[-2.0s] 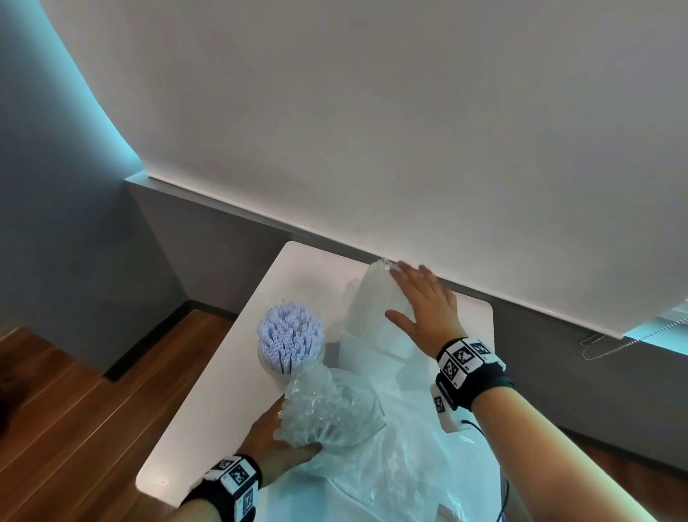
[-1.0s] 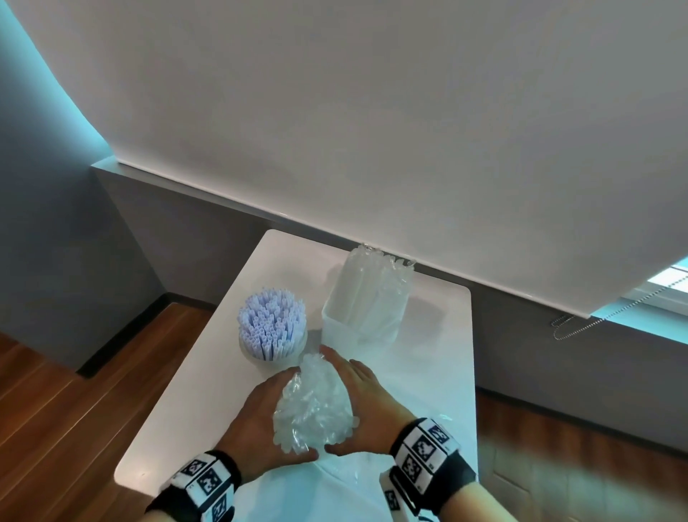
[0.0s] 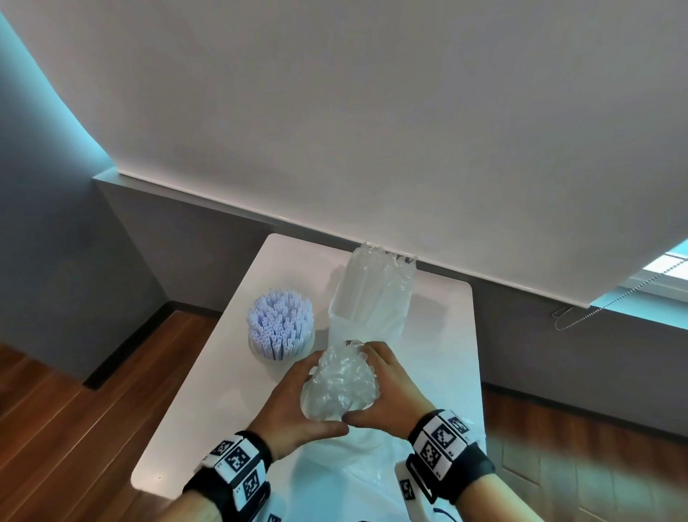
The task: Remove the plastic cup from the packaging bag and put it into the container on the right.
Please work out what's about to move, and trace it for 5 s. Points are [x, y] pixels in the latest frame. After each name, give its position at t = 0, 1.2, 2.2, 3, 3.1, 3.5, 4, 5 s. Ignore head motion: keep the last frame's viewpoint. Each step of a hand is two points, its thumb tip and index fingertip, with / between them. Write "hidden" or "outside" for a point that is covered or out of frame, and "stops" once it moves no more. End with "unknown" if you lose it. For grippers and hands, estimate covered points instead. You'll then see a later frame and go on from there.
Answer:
large bundle of clear wrapped straws: [338, 384] [322, 381] stops
small bunch of clear wrapped straws: hidden [375, 376] [381, 354] [423, 270] [424, 264] [420, 259] hidden hidden
left hand: [351, 431]/[330, 354] [346, 419]/[327, 366] [346, 416]/[325, 367] stops
right hand: [342, 416]/[349, 343] [363, 382]/[362, 363] [367, 347]/[380, 329] [452, 219]/[490, 187] [455, 212]/[492, 182] [448, 207]/[486, 183] [377, 291]/[373, 265] [391, 314]/[376, 286]

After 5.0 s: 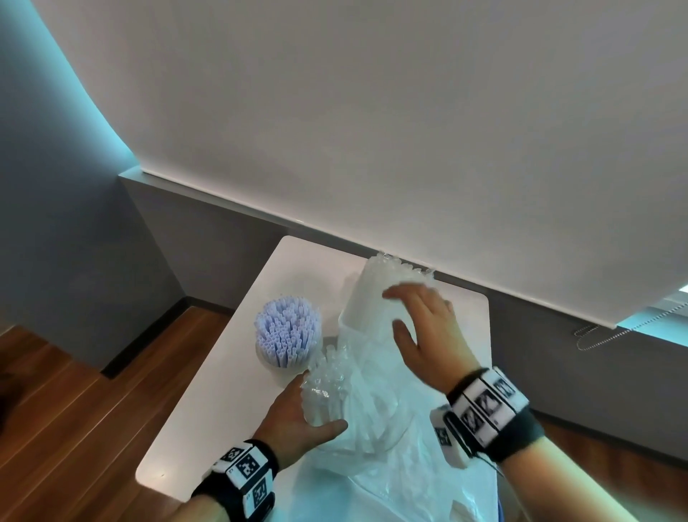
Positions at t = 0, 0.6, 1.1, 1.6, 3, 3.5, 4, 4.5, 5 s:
large bundle of clear wrapped straws: [328, 389] [321, 387] [319, 398] [317, 404] [318, 396] stops
small bunch of clear wrapped straws: hidden hidden hidden [354, 381] [423, 261] [402, 292] hidden hidden hidden
left hand: [348, 427]/[328, 376] [342, 427]/[325, 384] [341, 440]/[328, 385] [339, 444]/[329, 389] [337, 436]/[324, 386] [338, 435]/[324, 385] [335, 437]/[323, 388] [336, 436]/[323, 387] [343, 437]/[330, 390]
right hand: [399, 327]/[385, 297] [364, 408]/[366, 396] [344, 395]/[351, 330] [342, 394]/[334, 371] [455, 208]/[482, 190] [415, 244]/[425, 225] [371, 305]/[371, 267] [369, 305]/[366, 271] [336, 474]/[328, 455]

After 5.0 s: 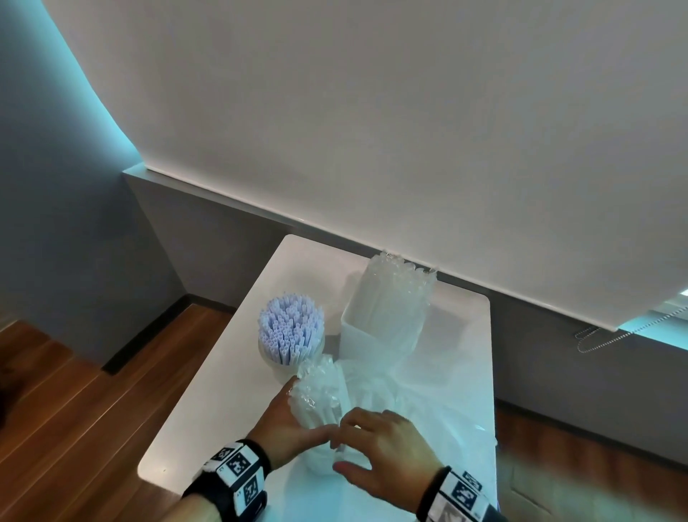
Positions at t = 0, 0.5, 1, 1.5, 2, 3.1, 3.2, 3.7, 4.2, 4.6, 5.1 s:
small bunch of clear wrapped straws: hidden hidden [358, 394] [361, 393] [382, 372] [405, 299] [402, 298] hidden hidden hidden hidden
left hand: [344, 434]/[331, 387] [340, 437]/[331, 385] [339, 438]/[334, 388] [339, 438]/[335, 390] [339, 436]/[329, 386] [338, 437]/[328, 387] [337, 437]/[327, 387] [338, 436]/[329, 387] [347, 430]/[334, 381] [335, 423]/[335, 389] [335, 418]/[346, 399]
right hand: [337, 470]/[330, 451] [340, 409]/[335, 374] [342, 410]/[335, 389] [340, 412]/[343, 389] [358, 368]/[365, 364] [392, 300]/[428, 246] [389, 298]/[411, 252] [387, 312]/[374, 289] [335, 424]/[324, 348] [333, 409]/[331, 380] [340, 405]/[344, 388]

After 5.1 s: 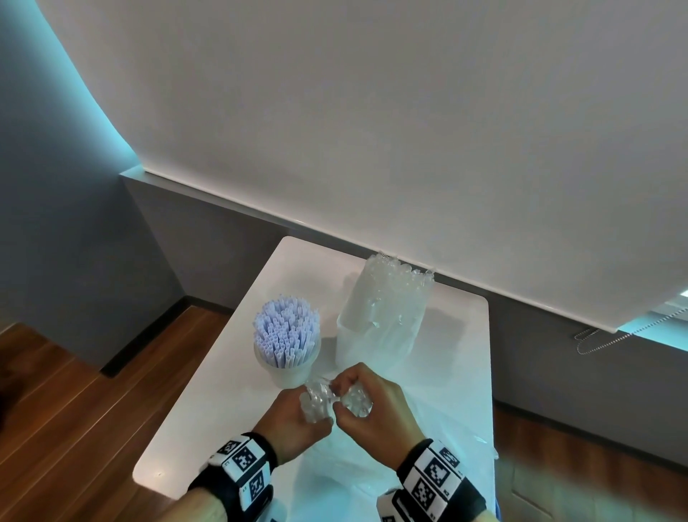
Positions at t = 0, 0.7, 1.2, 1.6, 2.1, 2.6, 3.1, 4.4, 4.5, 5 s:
large bundle of clear wrapped straws: [316, 400] [312, 400] [311, 401] [312, 403] [311, 403] [316, 410] [331, 400] hidden hidden hidden
small bunch of clear wrapped straws: [356, 401] [386, 376] [411, 292] [399, 301] hidden hidden hidden hidden hidden hidden
left hand: [331, 421]/[342, 402] [326, 419]/[330, 401] [326, 420]/[331, 403] [326, 420]/[330, 405] [326, 420]/[329, 404] [335, 431]/[332, 404] [337, 466]/[334, 388] [356, 365]/[364, 314] stops
right hand: [336, 409]/[340, 392] [379, 320]/[393, 304] [422, 224]/[437, 204] [402, 251]/[410, 231] [372, 322]/[364, 293] [293, 424]/[292, 397] [321, 400]/[330, 389] [372, 300]/[368, 285] [372, 300]/[366, 281] [383, 309]/[377, 299]

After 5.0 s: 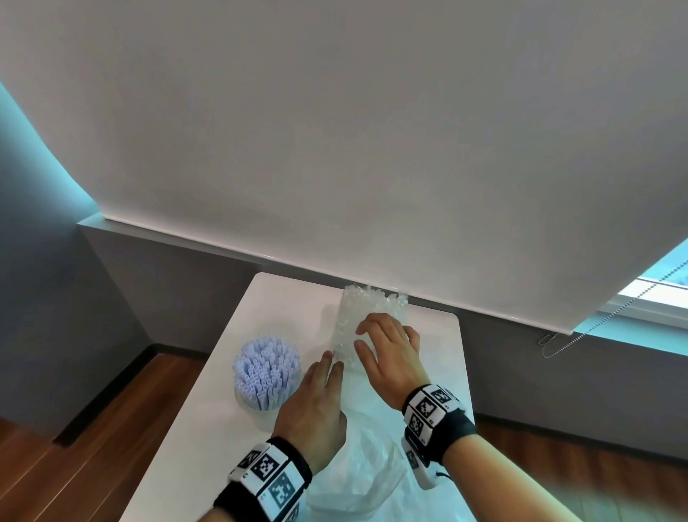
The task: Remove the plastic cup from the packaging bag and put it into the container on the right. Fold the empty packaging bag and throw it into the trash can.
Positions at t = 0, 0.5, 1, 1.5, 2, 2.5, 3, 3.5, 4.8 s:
clear plastic packaging bag: [360, 468] [360, 468] [360, 468] [360, 468] [360, 468] [360, 468] [360, 468] [360, 468] [383, 494]
left hand: [339, 395]/[343, 348] [352, 369]/[350, 326] [349, 343]/[354, 322] [348, 343]/[357, 327] [377, 336]/[372, 317] [373, 320]/[371, 298] [372, 298]/[370, 286] [396, 348]/[398, 316] [363, 515]/[359, 453]
right hand: [362, 339]/[354, 329] [387, 363]/[392, 320] [379, 351]/[383, 335] [379, 356]/[382, 325] [384, 335]/[388, 299] [381, 323]/[395, 294] [414, 330]/[413, 309] [390, 357]/[398, 344] [396, 463]/[392, 453]

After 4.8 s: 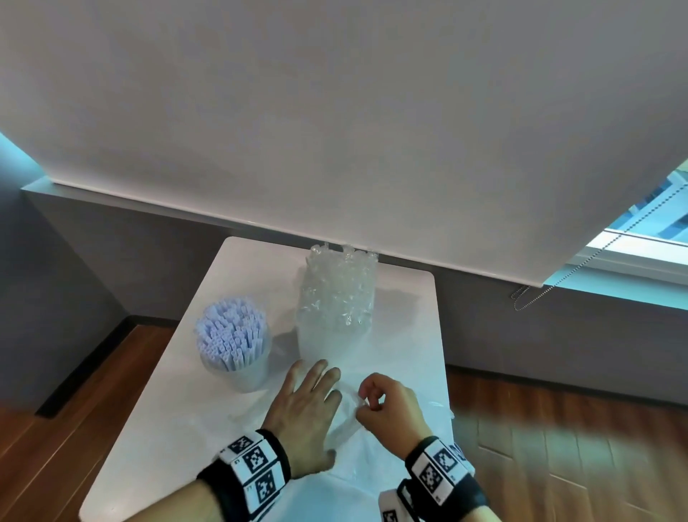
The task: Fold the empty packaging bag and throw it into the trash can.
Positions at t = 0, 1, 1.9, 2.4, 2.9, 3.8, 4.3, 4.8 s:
clear plastic packaging bag: [346, 441] [367, 344] [370, 315] [355, 302] [361, 350] [366, 299] [381, 342] [376, 382]
left hand: [331, 462]/[329, 406] [263, 264]/[267, 262] [299, 331]/[282, 231] [349, 316]/[327, 230] [330, 331]/[324, 315] [358, 341]/[342, 277] [353, 324]/[365, 296] [338, 386]/[367, 384]
right hand: [364, 413]/[359, 404] [514, 270]/[481, 281] [429, 321]/[462, 298] [391, 342]/[383, 290] [398, 343]/[393, 323] [370, 319]/[364, 312] [396, 343]/[404, 306] [394, 386]/[384, 341]

